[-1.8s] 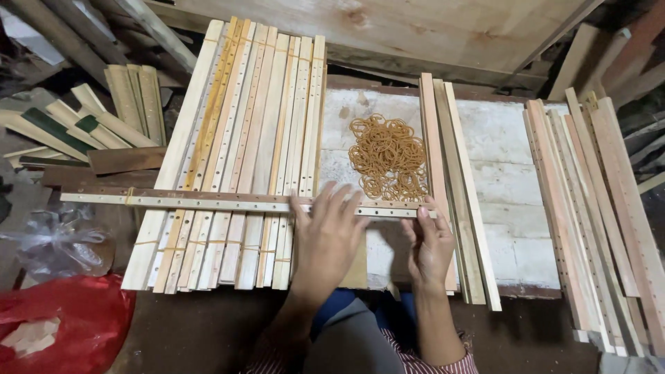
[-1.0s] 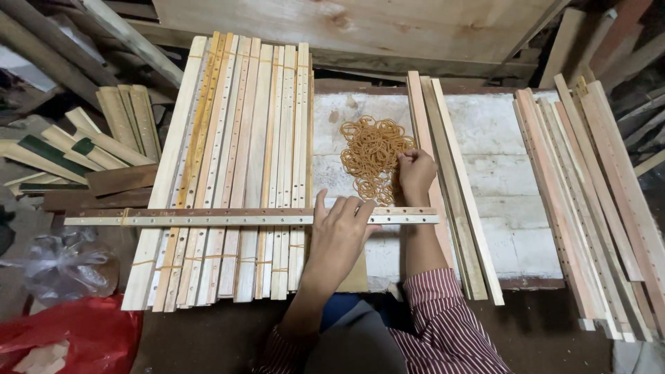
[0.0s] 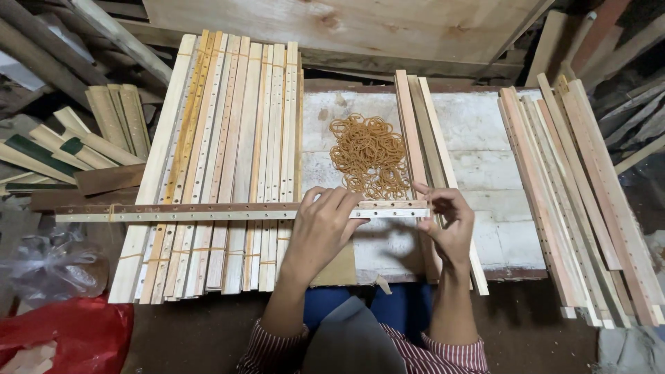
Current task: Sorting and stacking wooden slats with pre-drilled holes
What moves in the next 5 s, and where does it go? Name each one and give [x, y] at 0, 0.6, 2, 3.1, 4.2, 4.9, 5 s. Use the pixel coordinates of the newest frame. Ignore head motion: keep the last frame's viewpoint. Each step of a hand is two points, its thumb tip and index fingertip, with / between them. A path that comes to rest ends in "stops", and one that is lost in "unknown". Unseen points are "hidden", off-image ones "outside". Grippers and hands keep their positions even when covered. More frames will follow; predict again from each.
brown and cream drilled slat bundle: [244, 212] [255, 214] [362, 105] [402, 122] [263, 154] [258, 154] [258, 154]
tan rubber band: [427, 208] [380, 223] [411, 223] hidden hidden hidden hidden
left hand: [362, 223]/[361, 201] [374, 228]/[389, 199] [418, 197]/[400, 170] [406, 228]/[406, 210] [275, 257]/[251, 227] [328, 251]/[321, 207] [366, 253]/[373, 210]
right hand: [409, 224]/[425, 198] [368, 262]/[360, 249] [421, 242]/[418, 224] [392, 260]/[394, 230] [251, 233]/[267, 194] [316, 236]/[312, 204] [355, 233]/[352, 209]

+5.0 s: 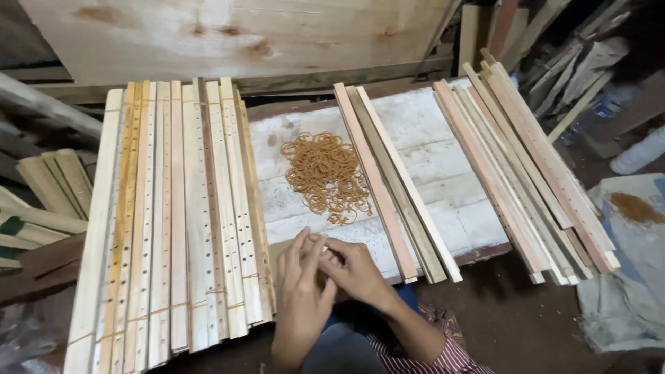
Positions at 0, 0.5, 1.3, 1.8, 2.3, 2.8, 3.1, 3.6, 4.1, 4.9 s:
pink drilled slat bundle: [485, 175] [477, 166] [472, 175] [456, 187] [455, 155] [409, 189] [369, 200] [223, 247] [190, 265] [193, 274]
left hand: [328, 277]/[324, 234] [492, 287]/[494, 252] [522, 270]/[489, 254] [494, 261]/[485, 257] [451, 294]/[442, 268] [300, 297]/[313, 247] [277, 272]/[283, 250] [110, 333]/[123, 278] [293, 244]/[274, 210] [300, 247]/[290, 231]
right hand: [315, 259]/[308, 236] [514, 246]/[524, 244] [520, 273]/[522, 273] [501, 248]/[481, 252] [437, 208]/[431, 186] [384, 207]/[382, 187] [325, 234]/[321, 205] [350, 189]/[349, 176] [320, 204]/[330, 193] [384, 197]/[352, 195]

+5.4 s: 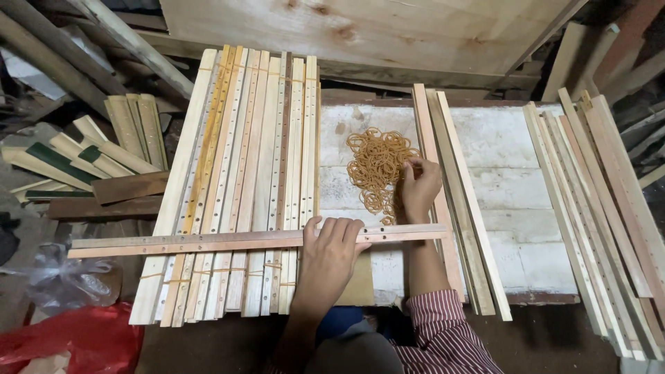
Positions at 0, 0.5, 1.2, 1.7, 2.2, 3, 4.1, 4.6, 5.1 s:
pink drilled slat bundle: [260, 240] [260, 239] [261, 243] [273, 243] [267, 248] [301, 133] [449, 151] [454, 157] [459, 166]
tan rubber band: [405, 164] [406, 175] [449, 223] [391, 259] [441, 251] [445, 249] hidden hidden hidden
left hand: [368, 245]/[361, 228] [369, 242]/[360, 224] [366, 247]/[359, 227] [369, 247]/[362, 225] [370, 257]/[362, 236] [405, 240]/[378, 224] [447, 259]/[445, 229] [448, 267]/[446, 238] [441, 277]/[437, 249]
right hand: [405, 164]/[410, 161] [407, 173]/[409, 167] [439, 232]/[449, 205] [420, 276]/[383, 299] [464, 250]/[435, 230] [454, 255]/[453, 241] [417, 286]/[415, 271] [429, 268]/[418, 266] [426, 291]/[418, 276]

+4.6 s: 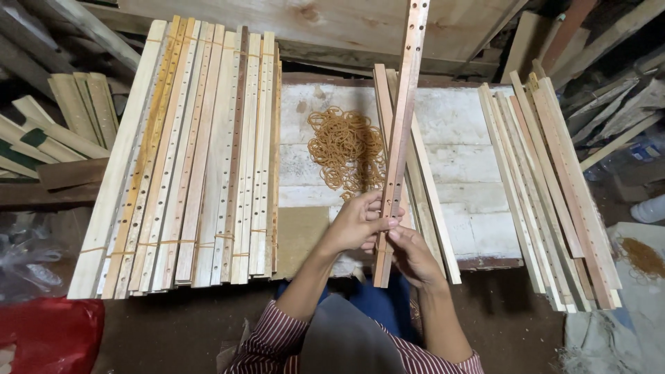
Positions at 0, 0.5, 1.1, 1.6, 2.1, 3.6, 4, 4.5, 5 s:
pink drilled slat bundle: [402, 119] [407, 129] [455, 206] [216, 215] [200, 214] [205, 218] [210, 217] [206, 227] [235, 122]
tan rubber band: hidden hidden hidden hidden hidden [391, 209] [345, 222] [403, 236] [379, 233]
left hand: [397, 226]/[397, 200] [391, 236]/[389, 211] [368, 245]/[377, 213] [125, 252]/[141, 215] [321, 217]/[318, 190] [339, 225]/[333, 201] [345, 220]/[349, 194] [353, 240]/[356, 220] [349, 217]/[374, 200]
right hand: [380, 228]/[371, 228] [378, 250]/[372, 239] [493, 201]/[494, 182] [382, 184]/[380, 168] [365, 215]/[358, 189] [382, 225]/[386, 195] [341, 262]/[330, 260] [424, 229]/[399, 212] [387, 244]/[381, 226]

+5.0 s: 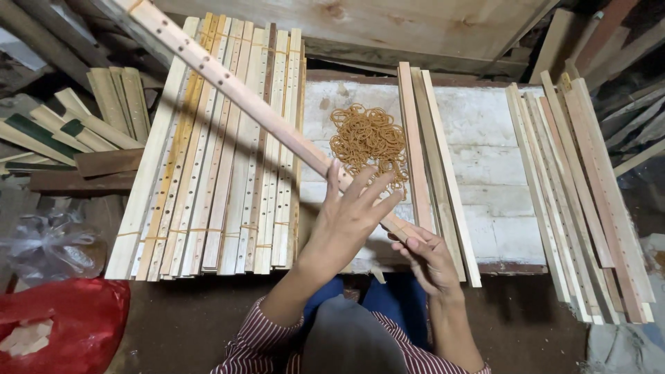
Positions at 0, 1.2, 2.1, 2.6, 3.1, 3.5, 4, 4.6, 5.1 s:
pink drilled slat bundle: [265, 114] [407, 116] [381, 128] [300, 140] [249, 144] [244, 143] [241, 138] [244, 133] [244, 133]
left hand: [373, 212]/[399, 195] [404, 214]/[400, 198] [391, 223]/[385, 208] [300, 223]/[284, 189] [230, 237]/[227, 214] [243, 251]/[222, 217] [238, 245]/[224, 219] [269, 247]/[232, 209] [409, 258]/[420, 230]
right hand: [408, 240]/[402, 223] [388, 247]/[376, 250] [374, 249]/[373, 228] [302, 250]/[299, 220] [234, 224]/[237, 206] [224, 213]/[247, 174] [225, 208]/[243, 179] [251, 212]/[250, 187] [408, 227]/[406, 219]

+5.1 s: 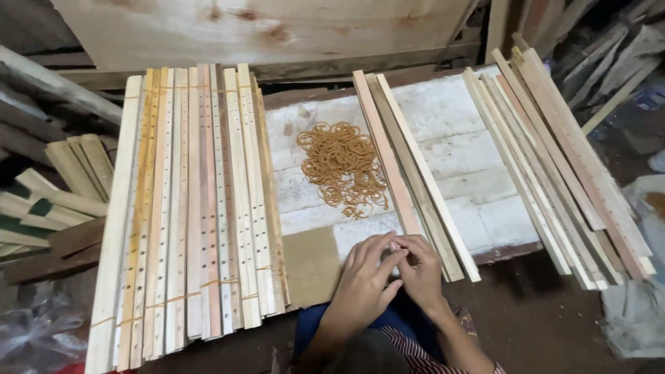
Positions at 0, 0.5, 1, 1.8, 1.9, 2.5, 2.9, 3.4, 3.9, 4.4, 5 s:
pale cream drilled slat bundle: [516, 170] [516, 170] [513, 161] [448, 130] [420, 114] [458, 149] [430, 208] [242, 249] [234, 252] [225, 249] [198, 260]
left hand: [400, 281]/[403, 252] [473, 285]/[487, 260] [494, 287]/[508, 264] [484, 221]/[456, 190] [464, 212]/[454, 196] [410, 260]/[403, 224] [333, 259]/[338, 237] [162, 312]/[171, 275] [253, 258]/[237, 235] [241, 256]/[240, 227] [315, 235]/[298, 208]
right hand: [394, 247]/[390, 239] [534, 243]/[543, 235] [543, 244]/[558, 229] [472, 254]/[470, 234] [452, 258]/[455, 235] [426, 202]/[423, 179] [472, 189]/[463, 173] [377, 189]/[419, 166] [371, 191]/[394, 170] [374, 189]/[392, 171] [338, 197]/[362, 179]

